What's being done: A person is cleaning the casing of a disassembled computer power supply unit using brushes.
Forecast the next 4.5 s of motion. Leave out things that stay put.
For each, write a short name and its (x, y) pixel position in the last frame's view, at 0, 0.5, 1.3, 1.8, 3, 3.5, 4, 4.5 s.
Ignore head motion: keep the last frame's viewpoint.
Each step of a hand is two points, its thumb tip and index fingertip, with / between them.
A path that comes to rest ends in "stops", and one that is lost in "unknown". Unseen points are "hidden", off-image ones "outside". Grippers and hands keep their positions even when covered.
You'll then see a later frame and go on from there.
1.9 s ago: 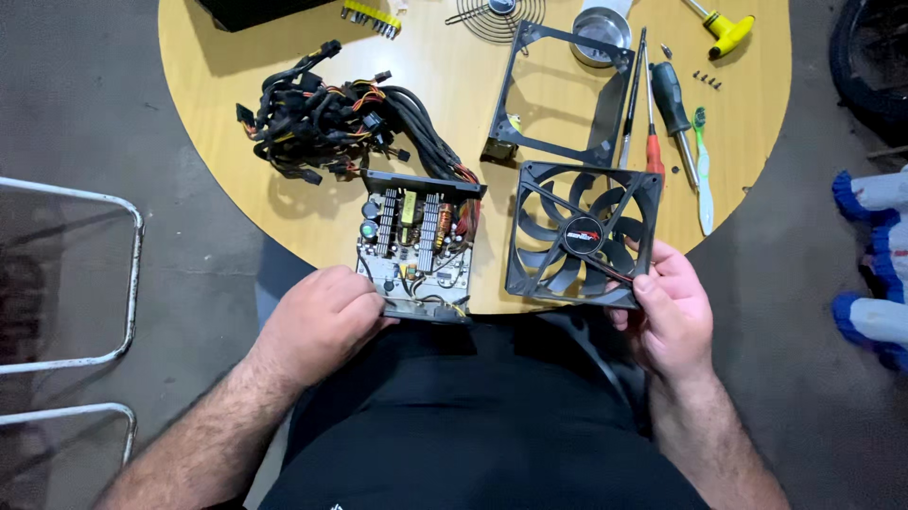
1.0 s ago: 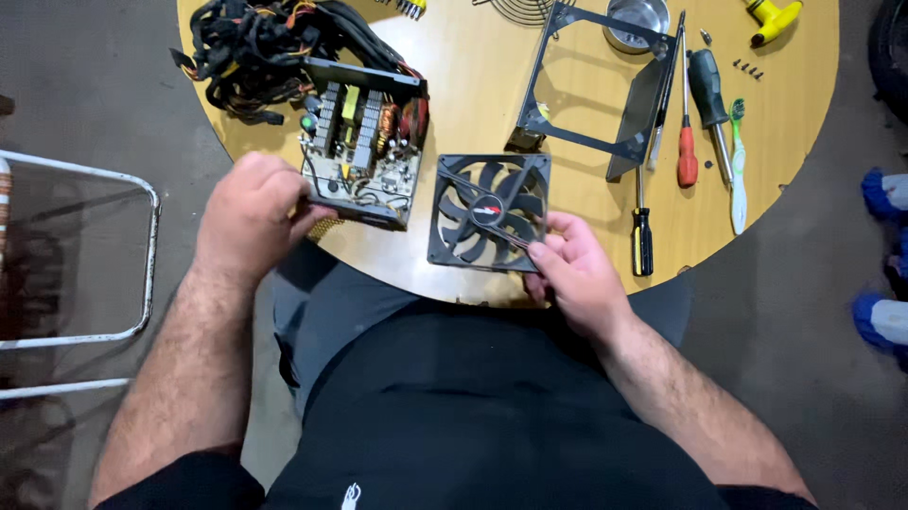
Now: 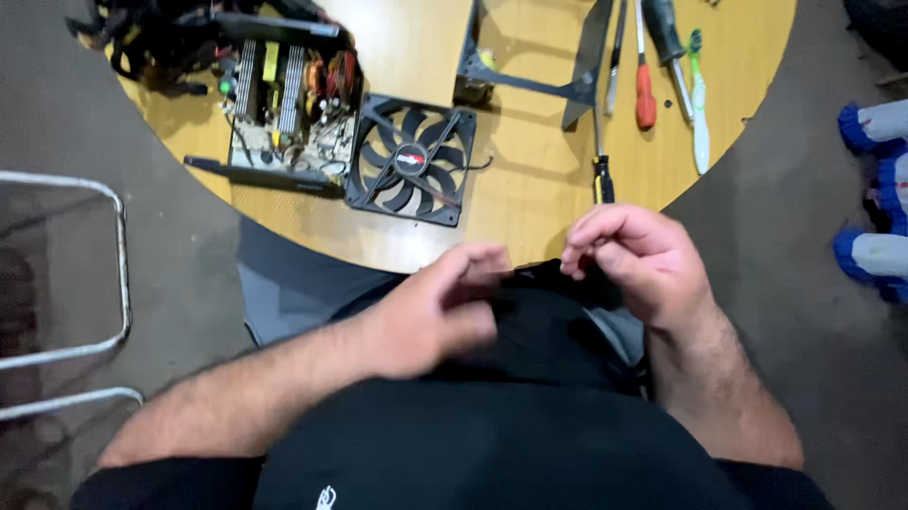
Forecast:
black cooling fan: (410, 159) (412, 155) (421, 144) (425, 63) (423, 52) stops
black 700W metal casing cover: (532, 45) (532, 45) outside (591, 21) (525, 181) (499, 174) (496, 177) (505, 192)
left hand: (492, 323)/(500, 253) (425, 233)/(423, 207) (436, 206)/(415, 210) (455, 129)/(440, 121) (449, 278)/(436, 105) (441, 275)/(423, 108) (452, 269)/(419, 108) (475, 291)/(431, 114)
right hand: (601, 249)/(576, 239) (555, 256)/(563, 223) (521, 47)/(567, 67) (699, 0)/(688, 73) (573, 207)/(564, 249) (543, 232)/(542, 252) (603, 223)/(594, 208) (680, 128)/(708, 95)

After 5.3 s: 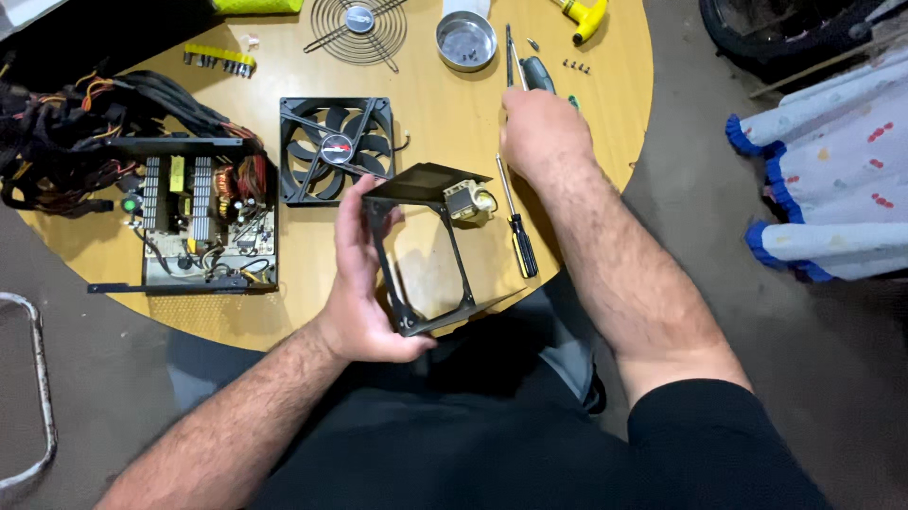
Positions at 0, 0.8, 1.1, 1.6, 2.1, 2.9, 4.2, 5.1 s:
black 700W metal casing cover: (431, 255) (470, 235) (475, 244) (476, 241) (471, 240) (467, 245) (496, 235) (495, 236)
long black paintbrush: (509, 68) (645, 152) (556, 191) (429, 160) (398, 163) (623, 224) (469, 152) (361, 134)
left hand: (431, 341)/(364, 188) (465, 328)/(430, 153) (460, 328)/(435, 171) (453, 323)/(440, 168) (451, 319)/(440, 168) (440, 330)/(429, 169) (455, 328)/(458, 169) (464, 323)/(463, 168)
right hand: (522, 124)/(519, 121) (603, 196)/(590, 198) (520, 218)/(514, 207) (483, 204)/(483, 205) (461, 193)/(467, 194) (704, 265)/(680, 250) (570, 218)/(560, 213) (543, 217)/(532, 208)

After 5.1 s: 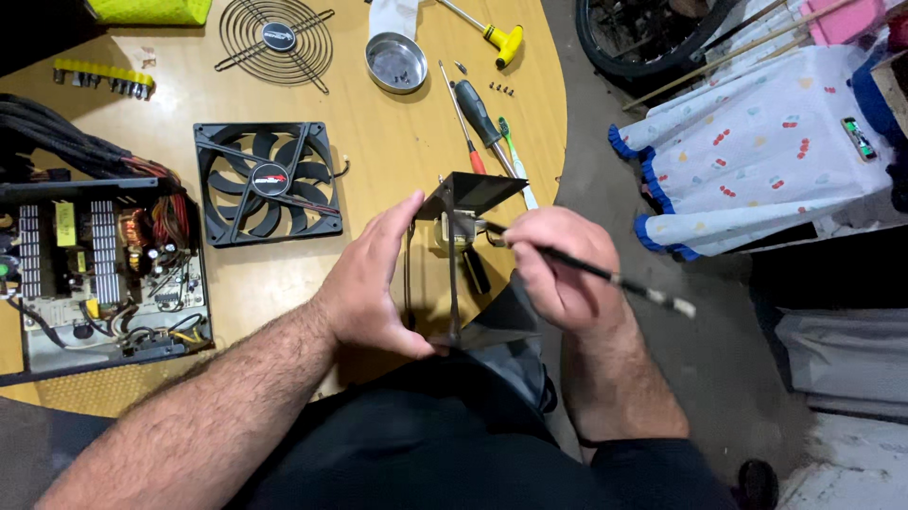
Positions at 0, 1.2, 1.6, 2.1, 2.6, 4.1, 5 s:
black 700W metal casing cover: (457, 261) (444, 258) (446, 246) (453, 253) (447, 253) (455, 266) (389, 206)
long black paintbrush: (579, 264) (552, 256) (591, 261) (596, 276) (635, 254) (599, 261) (637, 278)
left hand: (433, 352)/(417, 195) (441, 361)/(403, 184) (437, 353)/(395, 178) (427, 356)/(392, 189) (427, 362)/(394, 186) (425, 368)/(408, 198) (302, 252)/(399, 182)
right hand: (516, 244)/(504, 235) (491, 240)/(477, 237) (528, 255)/(519, 253) (540, 264)/(528, 263) (570, 245)/(554, 246) (537, 241)/(521, 244) (601, 266)/(581, 255)

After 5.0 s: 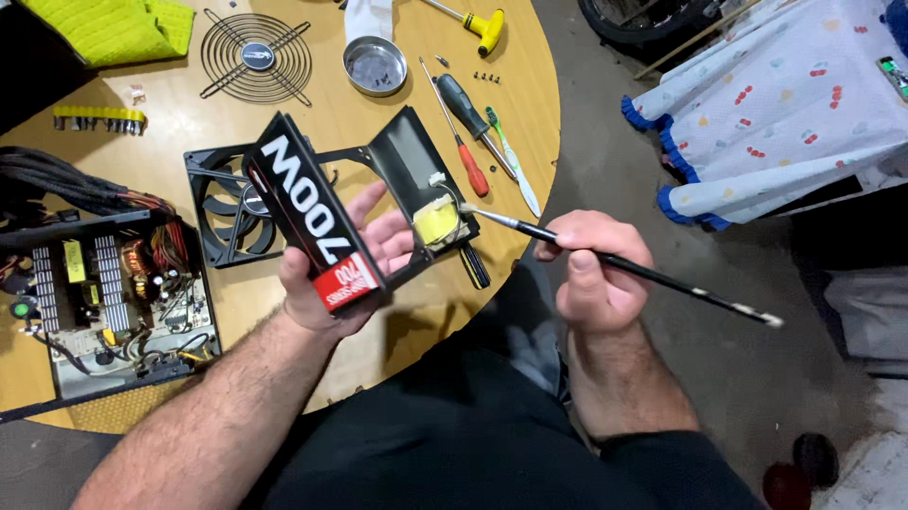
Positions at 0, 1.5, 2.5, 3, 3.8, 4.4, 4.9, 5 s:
long black paintbrush: (617, 262) (544, 308) (591, 262) (622, 250) (563, 299) (566, 296) (553, 323) (540, 323)
left hand: (281, 268)/(377, 187) (290, 257)/(382, 216) (280, 259)/(375, 180) (281, 262)/(380, 171) (274, 255)/(376, 189) (267, 255)/(386, 182) (279, 261)/(365, 186) (272, 262)/(372, 175)
right hand: (578, 253)/(560, 244) (494, 293)/(478, 280) (531, 238)/(519, 235) (555, 227)/(542, 225) (515, 275)/(505, 259) (511, 276)/(498, 261) (502, 308)/(492, 295) (498, 308)/(484, 296)

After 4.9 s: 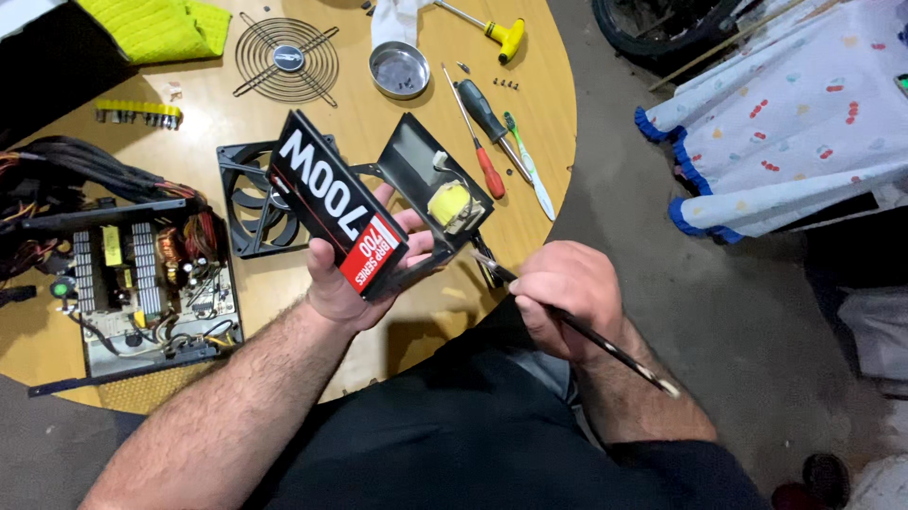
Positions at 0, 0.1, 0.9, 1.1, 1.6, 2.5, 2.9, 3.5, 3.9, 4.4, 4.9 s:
black 700W metal casing cover: (380, 204) (380, 207) (392, 212) (391, 209) (405, 235) (394, 223) (382, 206) (399, 219) (414, 229) (412, 232) (399, 215)
long black paintbrush: (570, 320) (558, 320) (655, 285) (631, 286) (663, 280) (589, 246) (524, 302) (585, 251) (482, 194) (447, 218) (647, 277)
left hand: (308, 252)/(390, 185) (304, 252)/(398, 174) (302, 245)/(420, 185) (309, 245)/(417, 184) (342, 324)/(405, 182) (368, 333)/(369, 165) (325, 282)/(378, 169) (357, 284)/(400, 189) (371, 264)/(421, 215) (378, 261)/(426, 233) (322, 239)/(413, 198)
right hand: (521, 304)/(511, 291) (517, 304)/(504, 292) (576, 265)/(564, 256) (555, 259)/(547, 254) (614, 261)/(593, 249) (519, 278)/(543, 266) (471, 327)/(484, 315) (508, 267)/(536, 273) (456, 224)/(451, 215) (444, 236)/(450, 230) (615, 266)/(550, 238)

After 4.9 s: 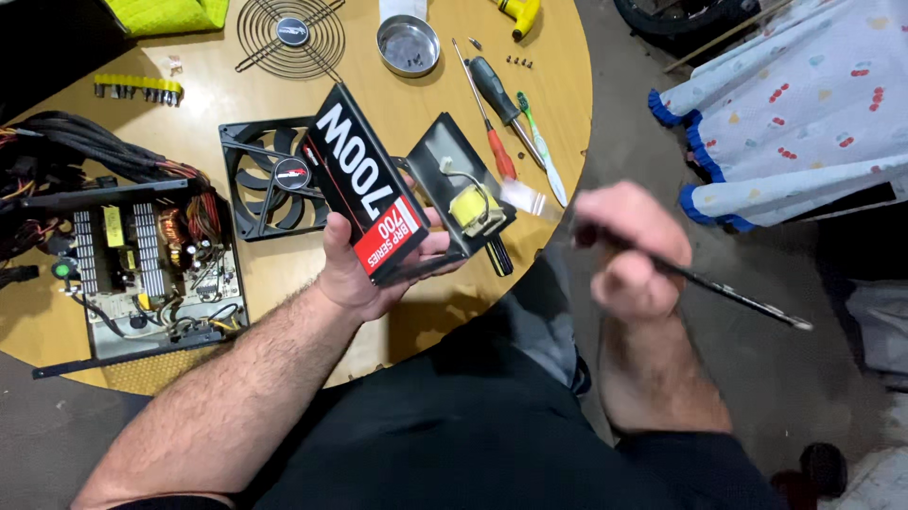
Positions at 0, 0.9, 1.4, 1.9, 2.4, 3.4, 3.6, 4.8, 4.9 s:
black 700W metal casing cover: (403, 195) (396, 187) (400, 190) (403, 197) (407, 212) (460, 252) (469, 253) stops
long black paintbrush: (664, 265) (561, 338) (581, 317) (629, 337) (651, 304) (641, 262) (603, 265) (613, 284) (599, 290)
left hand: (322, 220)/(417, 178) (320, 219)/(422, 197) (308, 222)/(416, 169) (308, 221)/(432, 165) (308, 253)/(427, 170) (403, 352)/(418, 164) (414, 358)/(416, 164) (425, 352)/(400, 160) (426, 352)/(401, 161)
right hand: (631, 253)/(561, 221) (514, 309)/(499, 293) (536, 295)/(523, 275) (574, 308)/(554, 286) (575, 294)/(554, 280) (565, 247)/(550, 248) (546, 249)/(535, 249) (541, 274)/(526, 271) (536, 277)/(518, 269)

